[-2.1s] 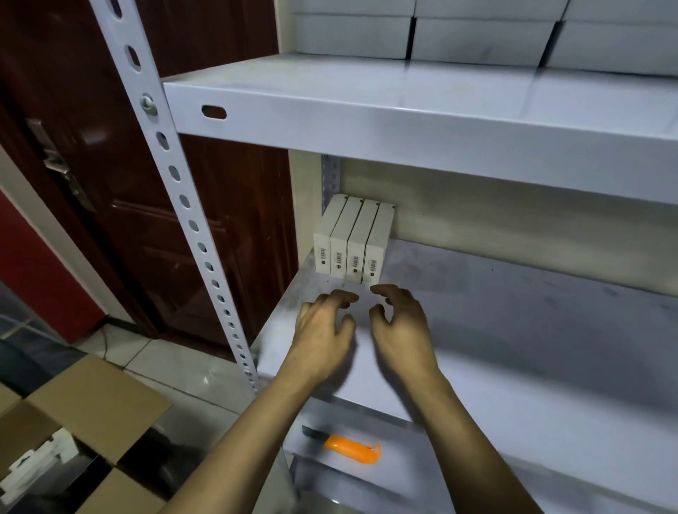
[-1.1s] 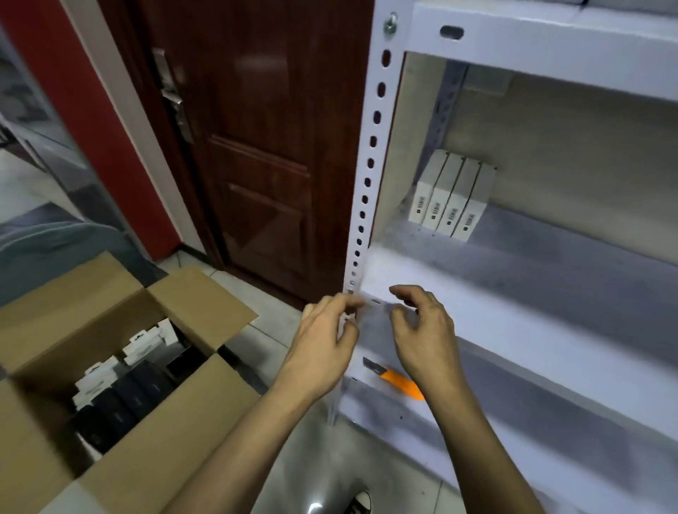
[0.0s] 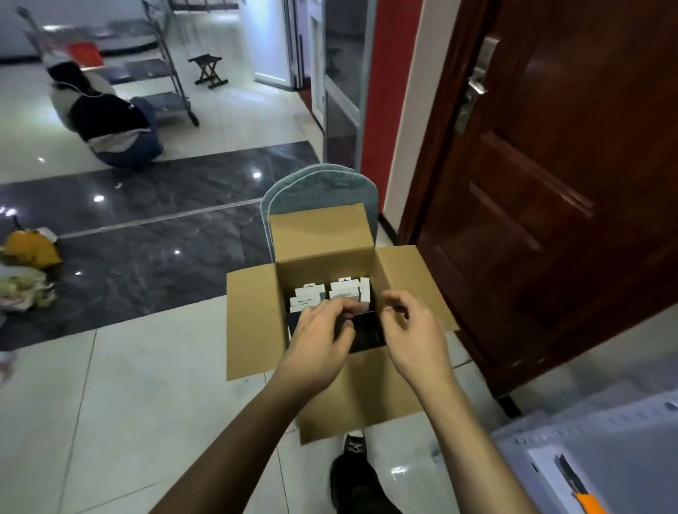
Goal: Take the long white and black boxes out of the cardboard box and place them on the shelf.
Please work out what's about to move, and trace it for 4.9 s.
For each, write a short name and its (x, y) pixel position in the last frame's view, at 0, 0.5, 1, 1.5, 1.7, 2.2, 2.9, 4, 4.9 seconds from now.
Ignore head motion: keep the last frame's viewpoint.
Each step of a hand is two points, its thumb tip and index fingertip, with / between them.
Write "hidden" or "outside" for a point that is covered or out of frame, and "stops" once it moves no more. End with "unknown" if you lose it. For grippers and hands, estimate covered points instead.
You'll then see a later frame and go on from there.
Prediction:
long white box: (306, 300) (306, 300) (306, 300) (306, 300) (306, 300) (306, 300) (314, 301) (320, 273) (320, 321)
long white box: (345, 294) (345, 294) (345, 294) (345, 294) (345, 294) (345, 294) (343, 298) (347, 269) (349, 309)
left hand: (347, 320)/(362, 306) (326, 272)/(332, 262) (310, 287)/(316, 278) (317, 292)/(320, 288) (316, 294)/(317, 291) (307, 301)/(306, 292) (302, 301)/(298, 287) (316, 273)/(311, 265) (321, 287)/(310, 288)
right hand: (386, 305)/(378, 291) (364, 253)/(360, 248) (359, 275)/(354, 271) (355, 289)/(353, 285) (352, 293)/(349, 288) (353, 298)/(349, 284) (353, 301)/(351, 289) (351, 269)/(354, 259) (338, 290)/(349, 274)

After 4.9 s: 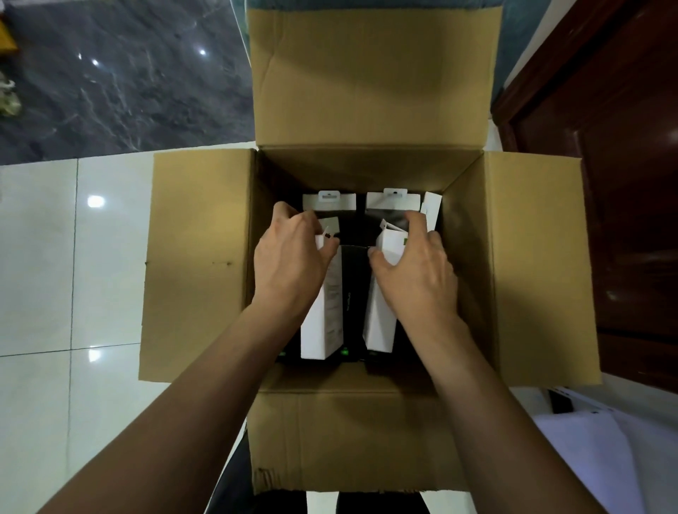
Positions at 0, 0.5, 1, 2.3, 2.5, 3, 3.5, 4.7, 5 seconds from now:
long white box: (386, 288) (388, 284) (408, 288) outside hidden hidden hidden hidden hidden
left hand: (337, 233)/(316, 225) (355, 312)/(305, 236) (345, 326)/(292, 255) outside/(522, 371) unknown
right hand: (373, 246)/(407, 211) (372, 291)/(429, 230) (399, 302)/(439, 261) outside unknown

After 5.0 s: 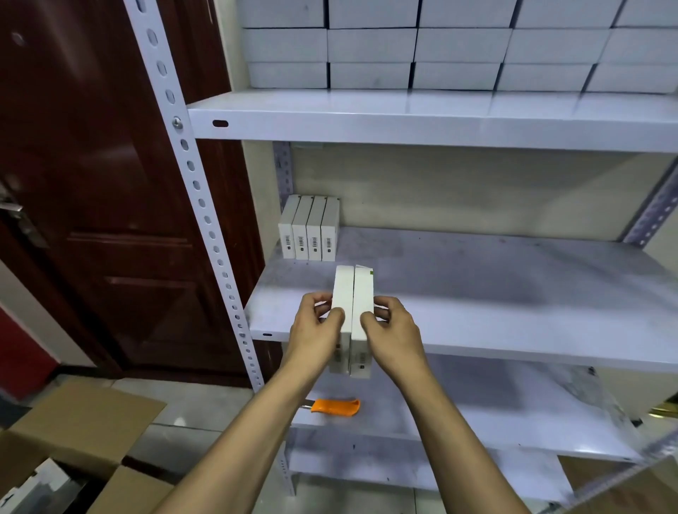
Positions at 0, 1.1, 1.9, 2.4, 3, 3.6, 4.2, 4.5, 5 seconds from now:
long white box: (342, 309) (347, 259) (347, 229) (344, 224) (344, 218) (344, 226) stops
long white box: (363, 313) (364, 260) (361, 236) (357, 229) stops
left hand: (338, 311)/(336, 295) (341, 264)/(353, 258) (338, 240)/(344, 231) (337, 238)/(342, 230) (344, 241)/(346, 212) (337, 264)/(329, 236) (303, 287)/(299, 267) (281, 315)/(277, 295) (161, 410)/(155, 381)
right hand: (368, 312)/(371, 298) (365, 269)/(369, 255) (366, 236)/(367, 229) (366, 228)/(366, 221) (366, 224)/(369, 217) (362, 250)/(363, 234) (329, 274)/(323, 258) (309, 295)/(302, 280) (206, 374)/(194, 356)

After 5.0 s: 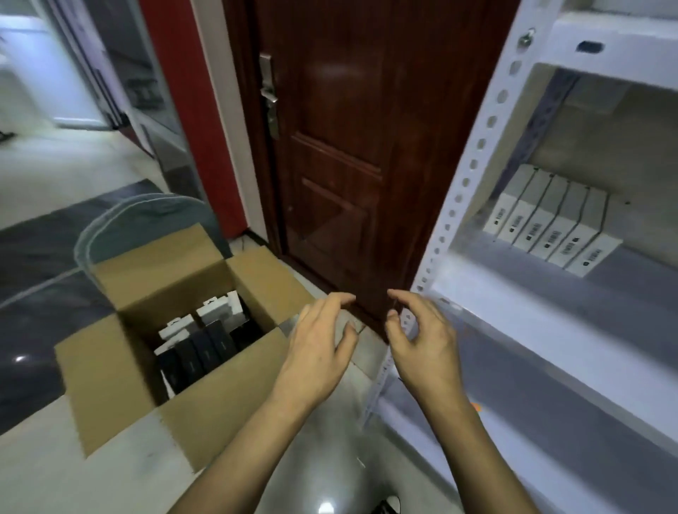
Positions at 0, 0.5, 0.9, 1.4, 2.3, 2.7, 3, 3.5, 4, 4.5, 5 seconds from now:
long white box: (173, 341) (173, 341) (173, 341) (173, 341) (173, 341) (173, 341) (176, 339) (179, 337) (176, 332) (169, 314) (157, 297)
long white box: (214, 311) (214, 311) (214, 311) (214, 311) (214, 311) (214, 311) (211, 309) (212, 315) (206, 309) (199, 292) (197, 274)
left hand: (352, 323)/(354, 296) (203, 340)/(203, 315) (165, 318)/(161, 301) (158, 314)/(152, 302) (174, 326)/(171, 318) (174, 339)/(165, 332) (173, 344)/(163, 338) (171, 341)/(165, 339) (177, 334)/(165, 328) (167, 326)/(157, 312) (155, 304)/(142, 292)
right hand: (393, 314)/(389, 292) (248, 317)/(240, 297) (201, 290)/(193, 275) (203, 283)/(196, 275) (211, 301)/(209, 298) (216, 306)/(216, 296) (219, 308)/(220, 297) (223, 309)/(219, 298) (216, 312)/(215, 300) (207, 293)/(207, 281) (199, 275)/(204, 260)

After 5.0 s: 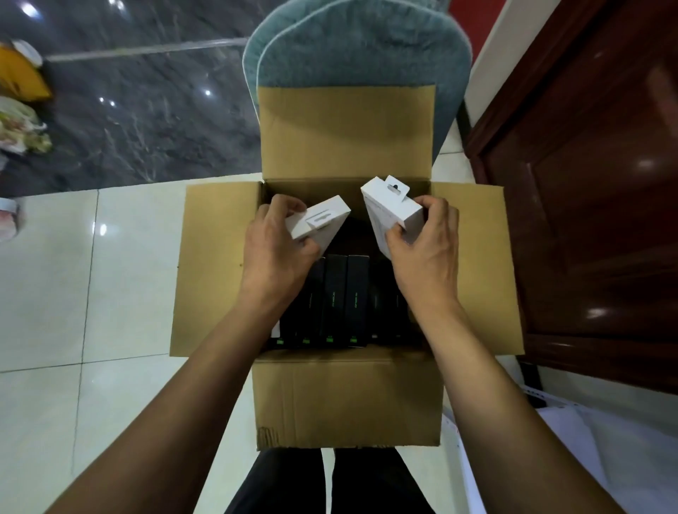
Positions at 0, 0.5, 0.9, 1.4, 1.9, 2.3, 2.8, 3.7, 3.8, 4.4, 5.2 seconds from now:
long white box: (319, 225) (319, 222) (338, 213) (451, 319) outside outside hidden outside outside outside outside
long white box: (391, 212) (411, 225) (446, 242) (563, 409) outside outside hidden outside outside outside outside
left hand: (311, 242)/(302, 208) (314, 224)/(297, 175) (328, 216)/(313, 142) (475, 370)/(494, 286) unknown
right hand: (395, 226)/(418, 202) (423, 218)/(454, 196) (472, 249)/(518, 227) outside unknown

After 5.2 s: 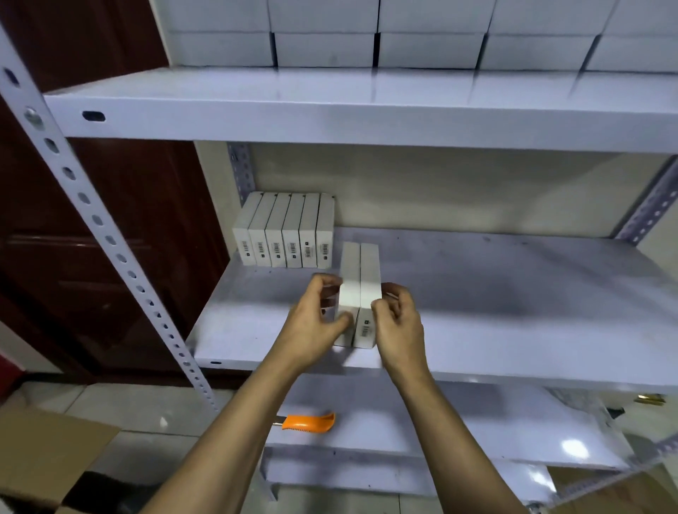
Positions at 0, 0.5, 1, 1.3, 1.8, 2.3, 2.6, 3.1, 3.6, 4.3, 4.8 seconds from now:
long white box: (349, 291) (347, 258) (343, 236) (339, 229) (337, 224) (340, 232) (340, 232) (340, 232) (340, 232) hidden hidden
long white box: (369, 293) (364, 262) (358, 244) (353, 239) (350, 235) (356, 235) (356, 235) (356, 235) (356, 235) hidden hidden
left hand: (349, 315)/(342, 284) (334, 280)/(343, 260) (341, 256)/(344, 228) (343, 254)/(341, 227) (344, 252)/(341, 222) (331, 276)/(327, 249) (308, 287)/(300, 263) (233, 341)/(225, 314) (23, 498)/(9, 458) outside outside
right hand: (377, 302)/(377, 286) (370, 265)/(369, 254) (372, 242)/(370, 233) (369, 235)/(367, 227) (368, 231)/(368, 223) (363, 255)/(360, 239) (334, 270)/(328, 253) (252, 312)/(242, 296) (66, 449)/(50, 430) outside outside

